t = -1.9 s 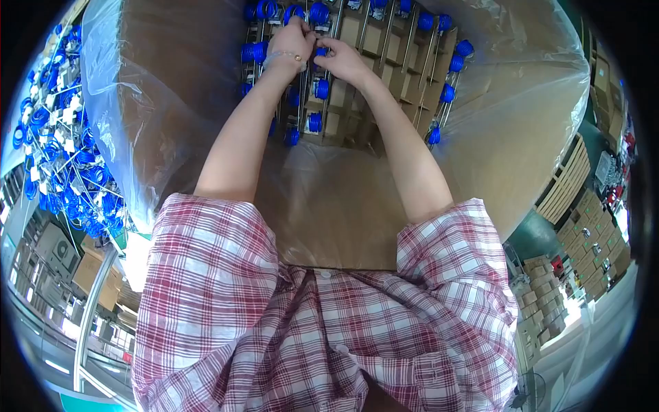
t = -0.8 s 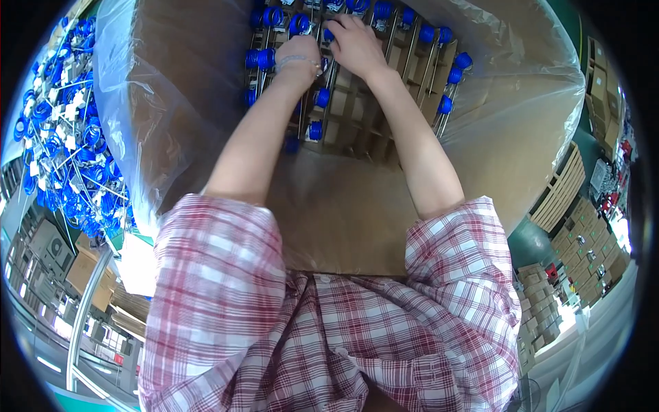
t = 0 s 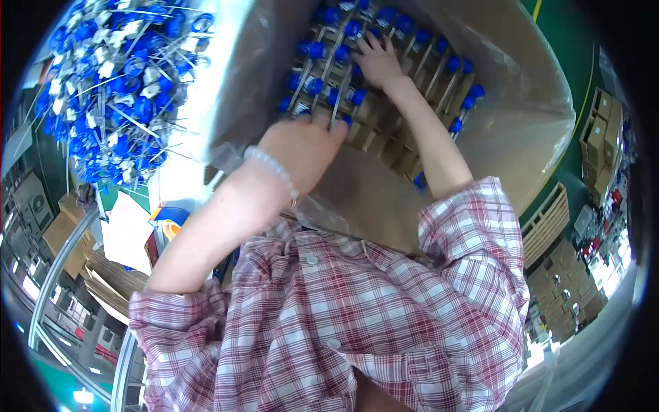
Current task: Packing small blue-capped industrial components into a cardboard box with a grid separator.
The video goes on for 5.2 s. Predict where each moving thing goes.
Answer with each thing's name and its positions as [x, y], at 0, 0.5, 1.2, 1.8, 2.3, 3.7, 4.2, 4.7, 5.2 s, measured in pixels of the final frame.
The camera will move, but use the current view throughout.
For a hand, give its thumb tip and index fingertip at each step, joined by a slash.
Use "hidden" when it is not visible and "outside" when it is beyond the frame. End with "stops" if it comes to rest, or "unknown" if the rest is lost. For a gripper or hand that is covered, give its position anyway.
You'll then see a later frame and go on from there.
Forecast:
blue coiled probe component: hidden [257, 3] [124, 46] [464, 98] [409, 44] [340, 8] stops
blue coiled probe component: [202, 24] [202, 24] [202, 24] [202, 24] [202, 24] [202, 24] [202, 24] [196, 22] [172, 18]
left hand: [309, 151]/[325, 127] [248, 11]/[248, 3] [77, 68]/[81, 49] [501, 118]/[524, 122] [416, 46]/[405, 31] [398, 112]/[398, 102] outside [239, 18]/[231, 1] [204, 14]/[199, 6]
right hand: [363, 62]/[355, 53] [415, 145]/[402, 117] [439, 180]/[438, 163] [490, 161]/[512, 112] [415, 68]/[432, 47] [389, 60]/[391, 62] [416, 115]/[421, 112] [442, 50]/[438, 41] [440, 44]/[436, 34]

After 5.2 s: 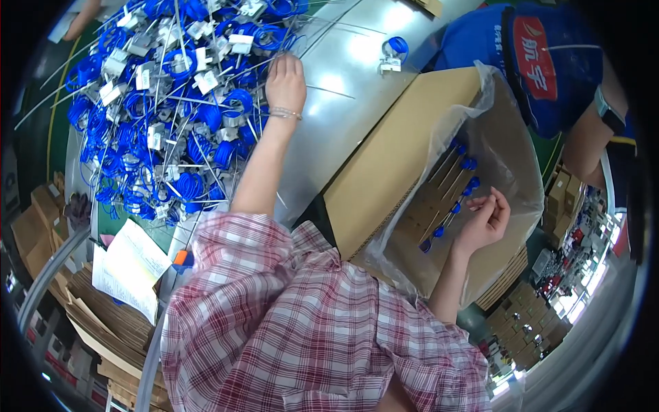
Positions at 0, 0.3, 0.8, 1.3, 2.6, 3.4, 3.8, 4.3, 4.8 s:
blue coiled probe component: [394, 50] [394, 50] [385, 54] [533, 192] [396, 132] [395, 142] [380, 146] [403, 164] [403, 164]
blue coiled probe component: [276, 64] [299, 77] stops
left hand: [297, 71]/[294, 59] [382, 56]/[367, 49] [387, 52]/[374, 48] [545, 182]/[529, 142] [388, 138]/[394, 139] [393, 140]/[405, 142] [390, 138]/[411, 133] [399, 158]/[421, 157] [399, 161]/[415, 156]
right hand: [492, 196]/[491, 188] [489, 216]/[489, 209] [481, 221]/[483, 215] [478, 220]/[504, 185] [378, 144]/[380, 139] [379, 141]/[388, 141] [370, 151]/[371, 157] [393, 166]/[390, 172] [391, 170]/[392, 178]

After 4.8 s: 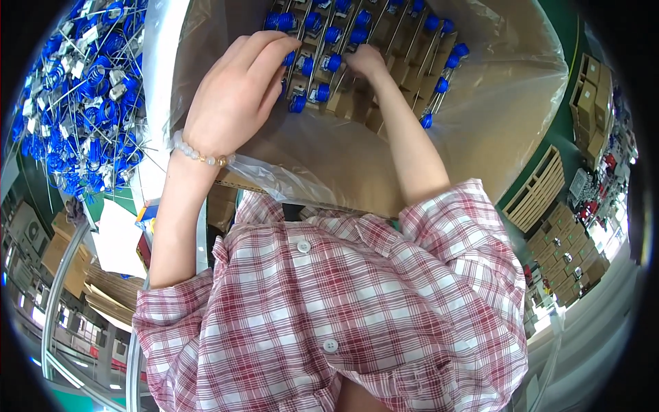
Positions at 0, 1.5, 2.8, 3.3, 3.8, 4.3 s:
blue coiled probe component: [357, 38] [350, 39] [361, 58] [384, 50] stops
left hand: [278, 68]/[294, 43] [253, 99]/[256, 80] [271, 112]/[278, 95] [288, 110]/[290, 90] outside outside
right hand: [347, 54]/[356, 61] [355, 61]/[354, 36] [373, 59]/[370, 44] [400, 53]/[392, 39] [409, 54]/[404, 44] [419, 100]/[419, 95]

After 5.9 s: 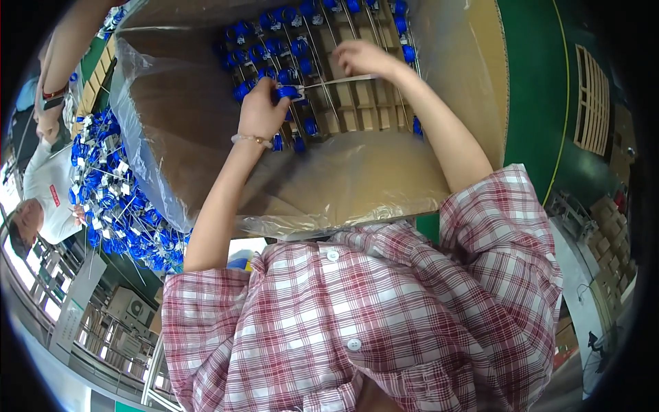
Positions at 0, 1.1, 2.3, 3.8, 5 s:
blue coiled probe component: [288, 93] [301, 97] [306, 105] [300, 98] [310, 99]
left hand: [282, 96]/[278, 89] [306, 101]/[295, 106] [309, 106]/[297, 114] [305, 97]/[294, 106] [319, 101]/[303, 105]
right hand: [343, 57]/[332, 51] [301, 71]/[278, 63] [314, 81]/[302, 64] [313, 97]/[289, 59] unknown

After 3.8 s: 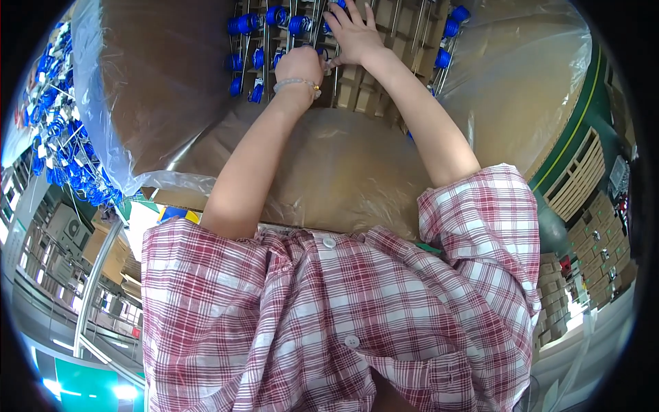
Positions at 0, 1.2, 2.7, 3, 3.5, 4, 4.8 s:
blue coiled probe component: [320, 56] [329, 61] [326, 71] stops
blue coiled probe component: hidden hidden hidden hidden [154, 14] [98, 70] [189, 83]
clear plastic box liner: [340, 175] [340, 175] [340, 175] [340, 175] [340, 175] [340, 175] [298, 165]
left hand: [326, 58]/[309, 62] [337, 68]/[317, 64] [290, 177]/[275, 154] [193, 201]/[183, 177] [147, 29]/[146, 18] [96, 66]/[94, 65] [177, 73]/[155, 58]

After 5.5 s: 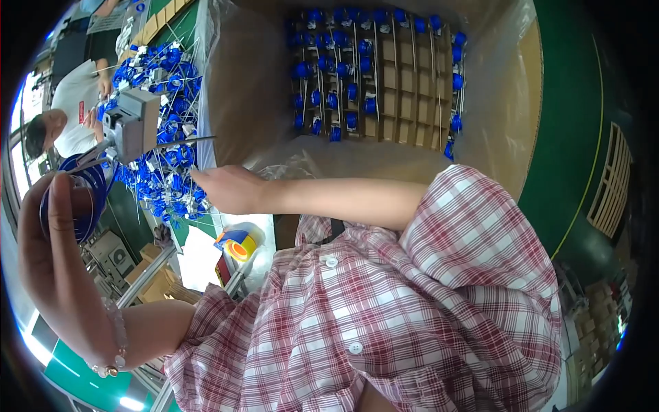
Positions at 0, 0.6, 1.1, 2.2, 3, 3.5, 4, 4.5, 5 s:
blue coiled probe component: [88, 185] [115, 135] [299, 56] [373, 125] [375, 127] [379, 136] [380, 140] [383, 136] [387, 134]
clear plastic box liner: [309, 165] [331, 170] [345, 175] [431, 116] stops
left hand: [54, 198]/[57, 174] [107, 151]/[106, 111] [301, 56]/[309, 41] [376, 139]/[377, 131] [383, 146]/[378, 136] [422, 172]/[420, 153] [420, 182]/[412, 158] [418, 190]/[407, 169] [419, 190]/[410, 169]
right hand: [209, 190]/[197, 178] [280, 216]/[266, 206] [324, 226]/[323, 218] [370, 123]/[368, 131] [379, 114]/[380, 114] [384, 140]/[384, 130] [372, 141]/[378, 130] [377, 136]/[380, 128] [377, 127]/[380, 125]

